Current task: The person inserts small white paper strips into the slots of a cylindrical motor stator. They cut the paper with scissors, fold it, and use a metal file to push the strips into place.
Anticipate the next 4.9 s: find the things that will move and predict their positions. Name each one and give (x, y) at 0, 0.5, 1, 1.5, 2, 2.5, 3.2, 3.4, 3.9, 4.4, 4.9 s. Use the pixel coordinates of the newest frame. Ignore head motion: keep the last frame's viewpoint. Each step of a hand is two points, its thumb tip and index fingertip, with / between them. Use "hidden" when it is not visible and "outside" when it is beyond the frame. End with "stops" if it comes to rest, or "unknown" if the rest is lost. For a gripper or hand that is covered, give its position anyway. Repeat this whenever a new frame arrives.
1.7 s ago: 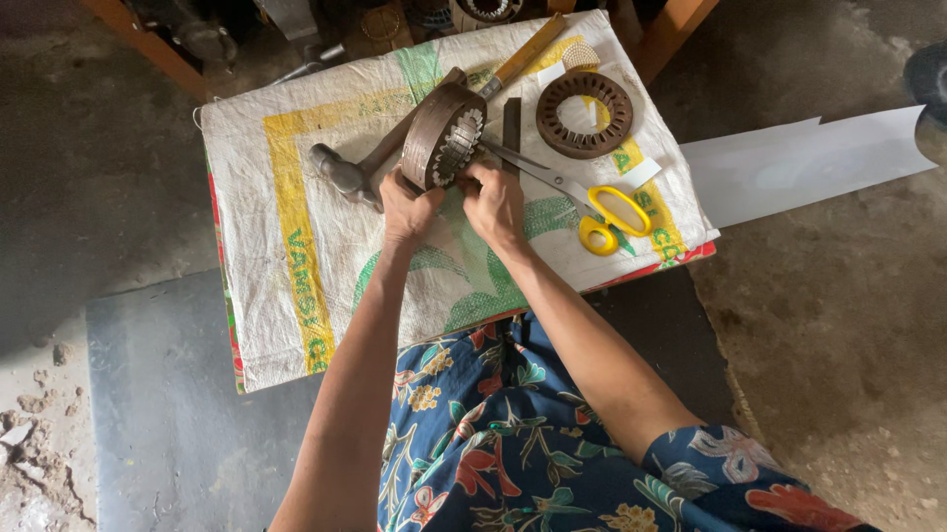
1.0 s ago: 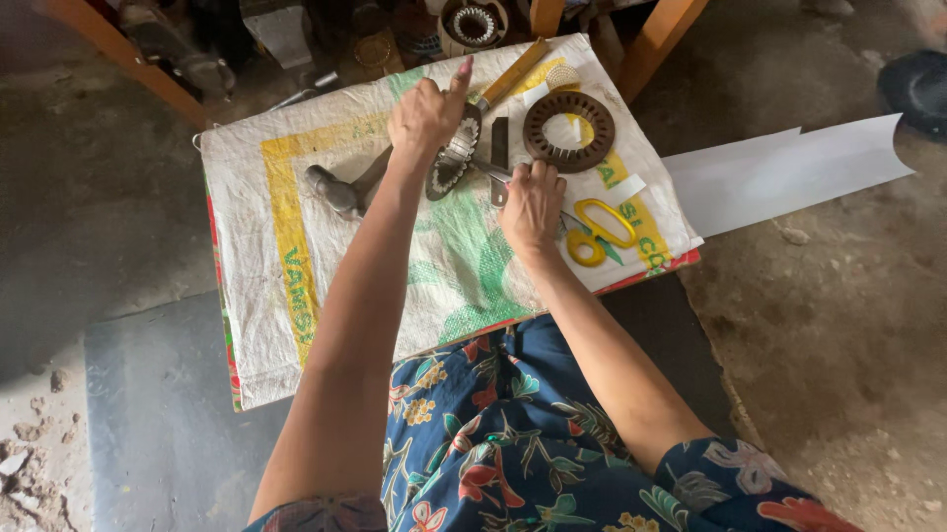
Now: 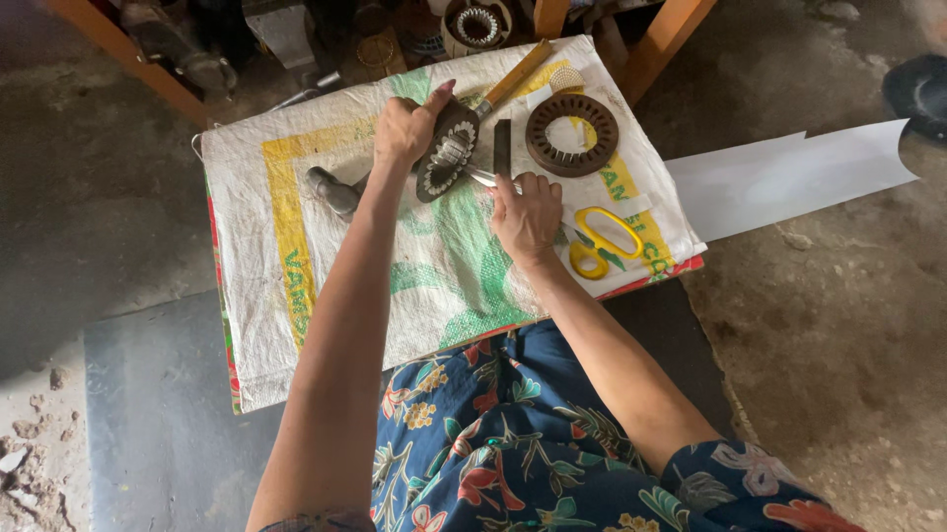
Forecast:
left hand: (449, 87)/(431, 130) (464, 74)/(432, 94) (463, 76)/(431, 94) (463, 82)/(431, 98) (455, 87)/(421, 106) (455, 85)/(418, 103) (443, 99)/(443, 134) (437, 99)/(449, 119) (439, 98)/(450, 129) stops

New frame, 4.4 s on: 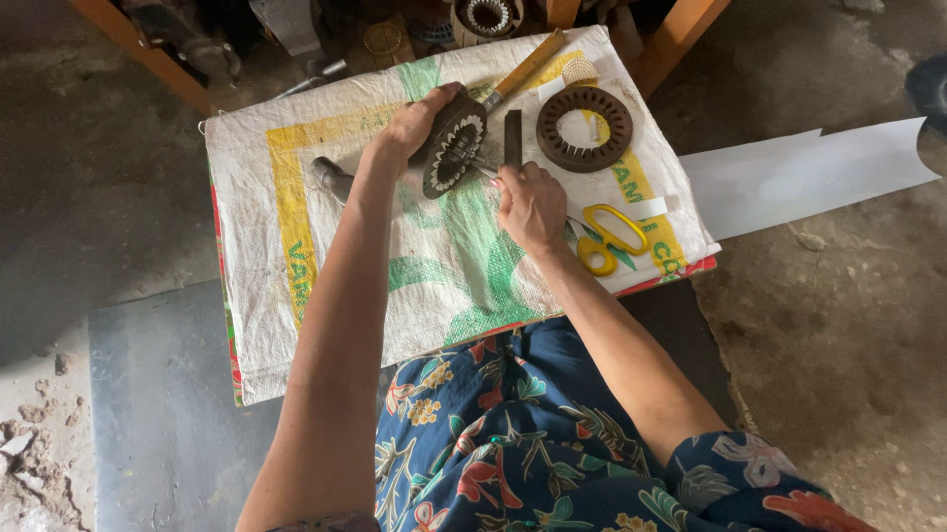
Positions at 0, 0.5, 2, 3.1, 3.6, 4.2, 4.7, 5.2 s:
left hand: (446, 87)/(459, 116) (447, 83)/(457, 115) (450, 83)/(465, 109) (416, 121)/(423, 130) (395, 116)/(415, 127) (410, 128)/(409, 122) (416, 136)/(428, 134) (413, 147)/(411, 102)
right hand: (505, 179)/(506, 176) (503, 179)/(505, 180) (495, 179)/(505, 179) (510, 167)/(526, 167) (467, 206)/(462, 171) (461, 216)/(464, 195) (467, 216)/(456, 183) (466, 215)/(454, 183)

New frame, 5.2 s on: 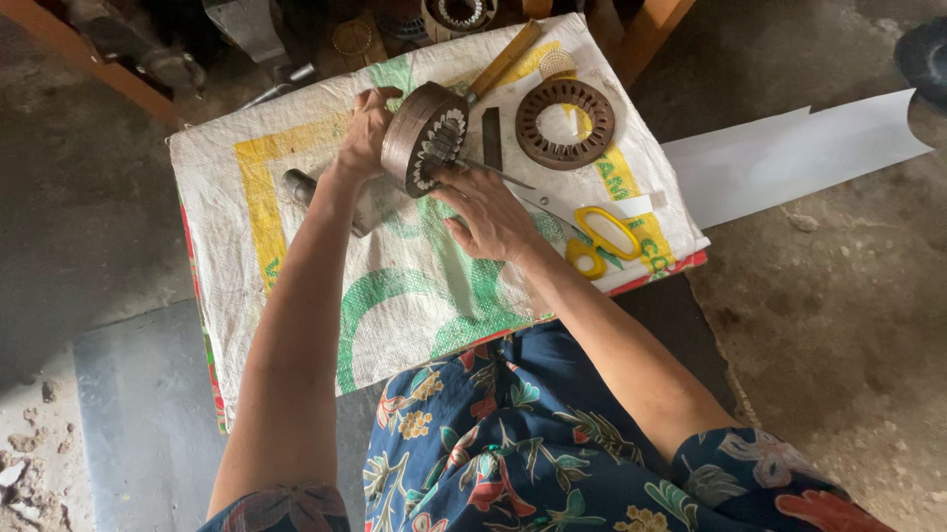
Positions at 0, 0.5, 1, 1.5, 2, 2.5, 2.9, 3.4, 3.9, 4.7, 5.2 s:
small folded paper strip: hidden hidden hidden hidden (367, 169) (463, 204) (462, 206) (467, 220) stops
left hand: (394, 155)/(389, 109) (402, 177)/(397, 107) (404, 172)/(400, 98) (396, 135)/(403, 127) (345, 166)/(359, 169) (445, 196)/(452, 195) (452, 199)/(454, 201) (462, 220)/(459, 218) (464, 234)/(460, 226) (468, 226)/(458, 226) (467, 222)/(453, 221)
right hand: (449, 223)/(435, 192) (451, 224)/(439, 192) (451, 223)/(441, 196) (451, 223)/(442, 195) (469, 181)/(468, 166) (475, 210)/(470, 199) (468, 209)/(468, 202) (475, 220)/(481, 211) (482, 225)/(485, 211) (484, 238)/(494, 224) (476, 234)/(490, 220)

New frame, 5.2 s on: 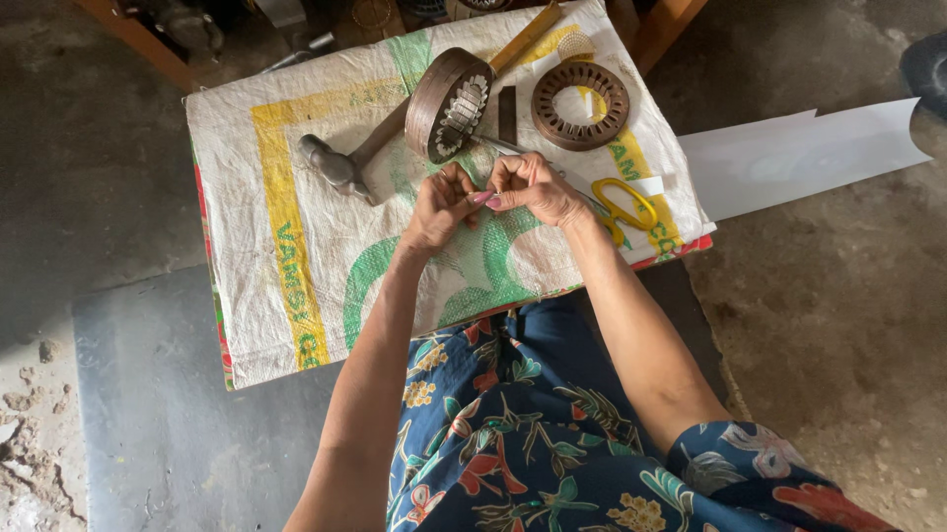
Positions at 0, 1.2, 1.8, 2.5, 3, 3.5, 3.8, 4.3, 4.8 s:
small folded paper strip: (487, 195) (480, 184) (481, 178) (475, 177) hidden hidden hidden (424, 194) (429, 191)
long white paper strip: (639, 188) (639, 188) (639, 188) (639, 188) (625, 185) (613, 182) (614, 180) (535, 155) (507, 178)
left hand: (484, 194)/(470, 193) (477, 185)/(462, 191) (471, 186)/(460, 194) (467, 181)/(454, 189) (471, 180)/(472, 179) (465, 178)/(466, 176) (457, 180)/(459, 179) (445, 181)/(438, 171) (485, 181)/(453, 174)
right hand: (493, 206)/(507, 194) (480, 187)/(491, 182) (495, 177)/(488, 175) (492, 173)/(485, 171) (612, 190)/(611, 171) (610, 189)/(608, 170) (625, 171)/(616, 157) (567, 119)/(570, 110) (530, 155)/(530, 142)

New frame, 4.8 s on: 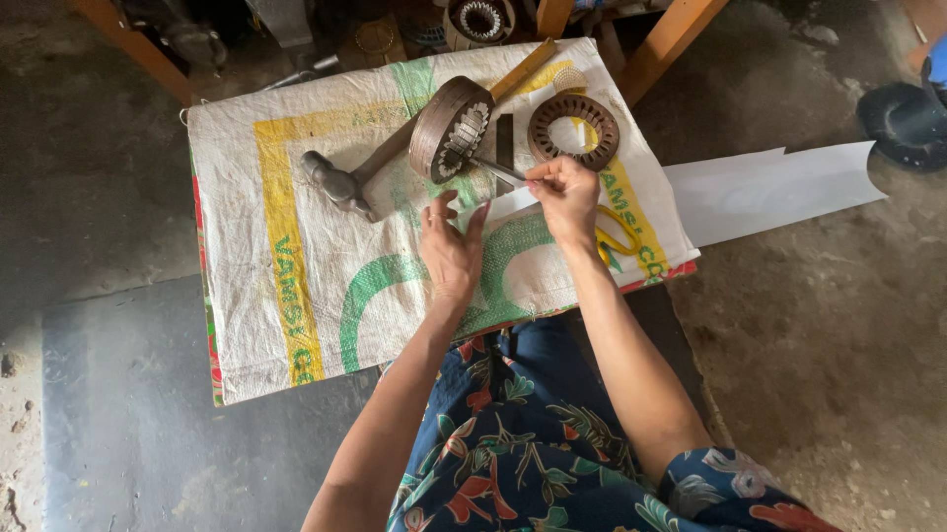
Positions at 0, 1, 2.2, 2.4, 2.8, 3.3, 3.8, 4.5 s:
long white paper strip: (511, 204) (510, 194) (505, 184) (505, 183) (499, 180) (496, 181) (493, 181) (506, 206)
short white paper piece: (542, 96) (530, 90) (513, 186) (511, 189) (509, 194) (506, 204) (497, 211) (510, 190)
left hand: (487, 205)/(455, 196) (493, 216)/(480, 209) (486, 211)/(487, 201) (487, 210)/(488, 198) (484, 209)/(484, 194) (482, 204)/(484, 196) (481, 204)/(483, 197) (490, 206)/(491, 203)
right hand: (530, 182)/(531, 170) (549, 83)/(535, 83) (505, 194)/(506, 171) (507, 194)/(507, 182) (507, 192)/(507, 190) (506, 193)/(513, 195) (496, 206)/(503, 192) (509, 193)/(513, 186)

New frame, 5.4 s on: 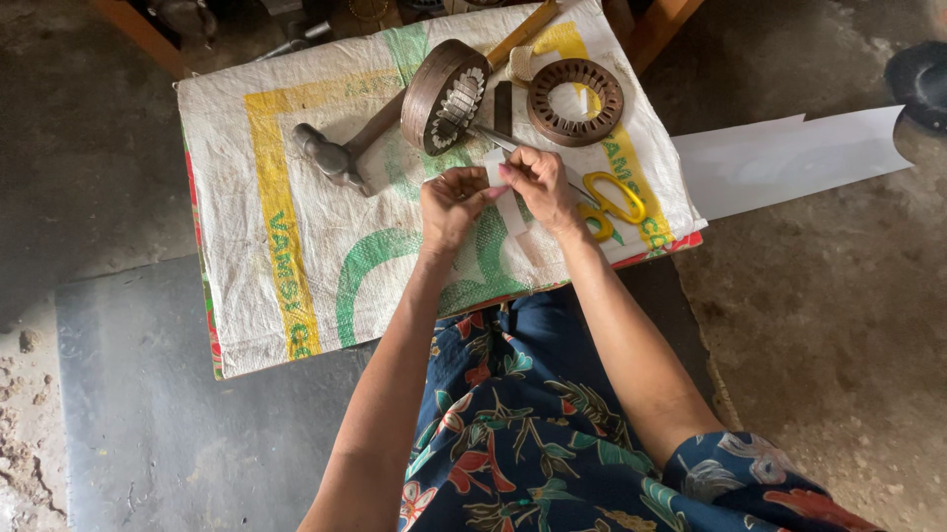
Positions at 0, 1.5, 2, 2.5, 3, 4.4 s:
short white paper piece: (496, 174) (472, 177) (475, 177) (476, 178) (477, 178) (489, 170)
left hand: (493, 188)/(488, 177) (457, 166)/(457, 172) (460, 166)/(461, 177) (462, 166)/(462, 177) (462, 165)/(463, 176) (469, 172)/(472, 171)
right hand: (499, 170)/(508, 181) (498, 174)/(494, 165) (501, 172)/(501, 167) (501, 169)/(496, 171) (501, 170)/(499, 168) (485, 176)/(503, 181)

